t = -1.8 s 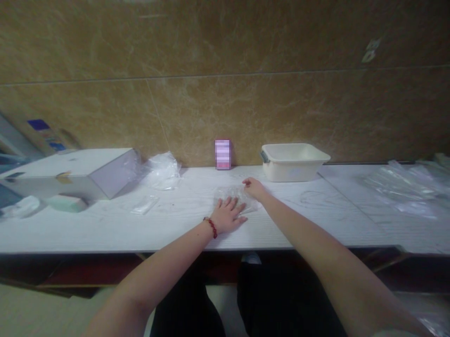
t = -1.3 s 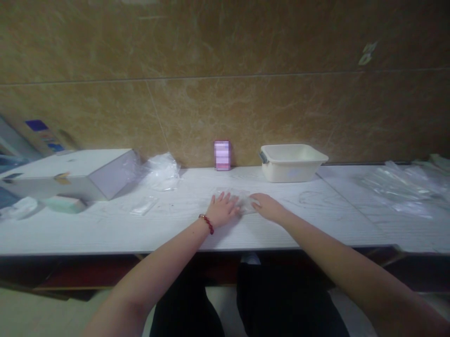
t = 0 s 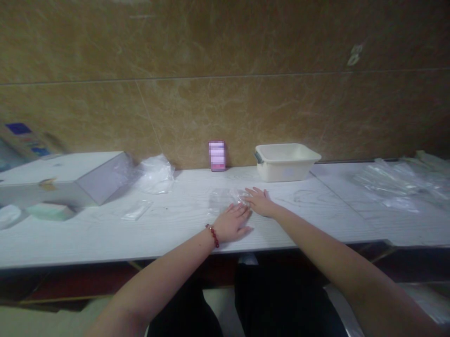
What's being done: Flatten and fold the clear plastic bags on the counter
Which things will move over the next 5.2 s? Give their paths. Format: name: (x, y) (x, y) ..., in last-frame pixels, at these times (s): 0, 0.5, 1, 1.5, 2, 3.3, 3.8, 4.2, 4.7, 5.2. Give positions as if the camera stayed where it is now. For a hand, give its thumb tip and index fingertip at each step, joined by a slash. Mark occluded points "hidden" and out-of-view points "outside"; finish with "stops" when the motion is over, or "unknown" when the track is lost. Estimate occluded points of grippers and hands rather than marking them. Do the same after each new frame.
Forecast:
clear plastic bag: (231, 200) (234, 203) (233, 206) (235, 202) (233, 210) (229, 223) (228, 221) (231, 215) (226, 203) (225, 202)
left hand: (251, 229)/(253, 212) (229, 194)/(231, 185) (232, 194)/(233, 189) (233, 190)/(233, 189) (236, 234)/(243, 232) (233, 259)/(237, 254) (234, 250)/(236, 250) (235, 206)/(235, 207) (216, 199)/(213, 198) (214, 205)/(211, 207)
right hand: (250, 203)/(241, 198) (248, 194)/(248, 196) (247, 194)/(241, 193) (252, 191)/(243, 190) (246, 197)/(249, 195) (252, 204)/(247, 202) (253, 220)/(243, 217) (242, 217)/(240, 216) (236, 199)/(238, 202) (237, 200)/(240, 202)

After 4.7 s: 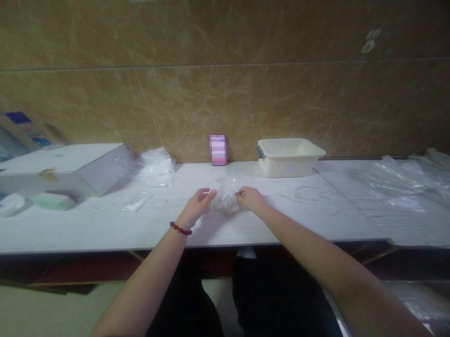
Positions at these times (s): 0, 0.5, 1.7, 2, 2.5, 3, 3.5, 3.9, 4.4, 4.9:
left hand: (215, 193)/(212, 192) (213, 199)/(210, 201) (213, 202)/(212, 204) (213, 207)/(211, 200) (208, 195)/(204, 189) (212, 194)/(211, 189) (211, 202)/(205, 195) (212, 204)/(206, 197) (209, 203)/(205, 198) (207, 203)/(203, 198)
right hand: (236, 194)/(238, 196) (236, 194)/(240, 196) (240, 188)/(240, 185) (238, 188)/(240, 184) (233, 188)/(235, 183) (242, 182)/(247, 180) (236, 183)/(240, 184) (242, 202)/(249, 209) (242, 208)/(246, 213) (240, 195)/(242, 192)

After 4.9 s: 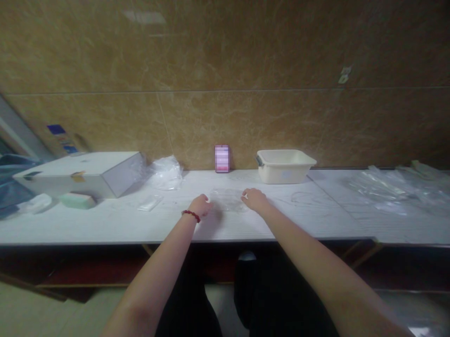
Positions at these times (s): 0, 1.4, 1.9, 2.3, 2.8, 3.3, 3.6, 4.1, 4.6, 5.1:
clear plastic bag: (226, 200) (221, 194) (218, 210) (219, 214) (216, 208) (220, 209) (221, 205) (224, 196) (227, 196) (228, 202)
left hand: (213, 203)/(209, 200) (215, 185)/(224, 186) (208, 198)/(217, 200) (212, 206)/(218, 203) (209, 209)/(216, 197) (203, 198)/(213, 194) (214, 205)/(211, 189) (214, 201)/(213, 191) (221, 210)/(217, 195) (219, 217)/(220, 201)
right hand: (242, 197)/(244, 195) (237, 191)/(230, 194) (230, 207)/(229, 208) (230, 203)/(230, 212) (233, 203)/(226, 197) (241, 202)/(236, 206) (243, 200)/(236, 202) (239, 197)/(238, 197) (234, 203)/(236, 207) (238, 201)/(238, 201)

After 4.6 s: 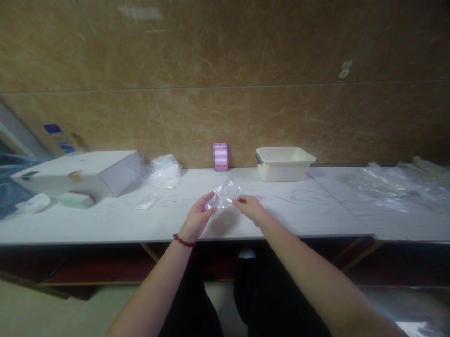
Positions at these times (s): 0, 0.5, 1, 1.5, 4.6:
left hand: (218, 208)/(215, 193) (216, 216)/(218, 199) (214, 208)/(213, 195) (220, 212)/(217, 201) (164, 191)/(165, 189)
right hand: (232, 201)/(234, 206) (235, 199)/(236, 199) (245, 185)/(235, 194) (230, 194)/(230, 196) (294, 138)/(294, 138)

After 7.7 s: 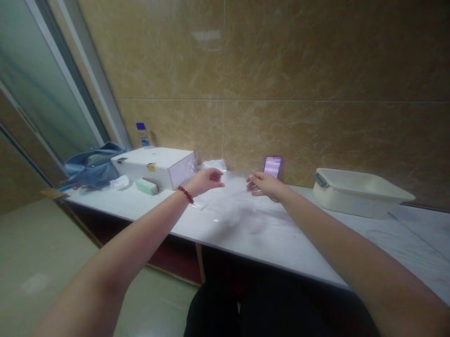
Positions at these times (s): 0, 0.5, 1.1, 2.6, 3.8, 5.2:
clear plastic bag: (236, 201) (235, 201) (241, 193) (271, 195) (278, 188) (280, 206)
left hand: (225, 186)/(223, 177) (222, 188)/(219, 177) (233, 179)/(231, 179) (263, 175)/(261, 176) (267, 172)/(265, 174) (264, 215)/(263, 216)
right hand: (249, 177)/(247, 182) (248, 170)/(246, 174) (250, 176)/(253, 176) (285, 192)/(277, 179) (288, 172)/(287, 174) (298, 204)/(295, 204)

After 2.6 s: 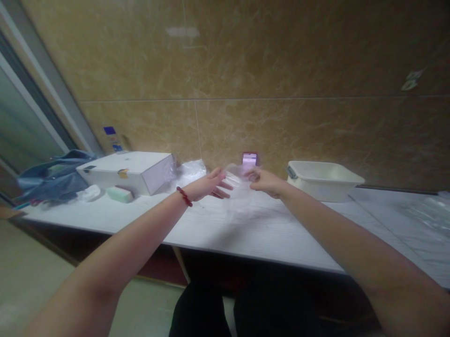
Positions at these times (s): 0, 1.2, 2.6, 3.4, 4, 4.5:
clear plastic bag: (238, 192) (249, 184) (252, 201) (250, 204) (257, 205) (253, 210)
left hand: (227, 174)/(228, 174) (238, 169)/(237, 171) (237, 211)/(236, 212) (236, 216)/(238, 219) (250, 209)/(251, 205) (256, 217)/(252, 202)
right hand: (251, 188)/(244, 176) (257, 168)/(257, 170) (269, 198)/(267, 198) (270, 202)/(267, 203) (274, 199)/(267, 195) (253, 203)/(252, 194)

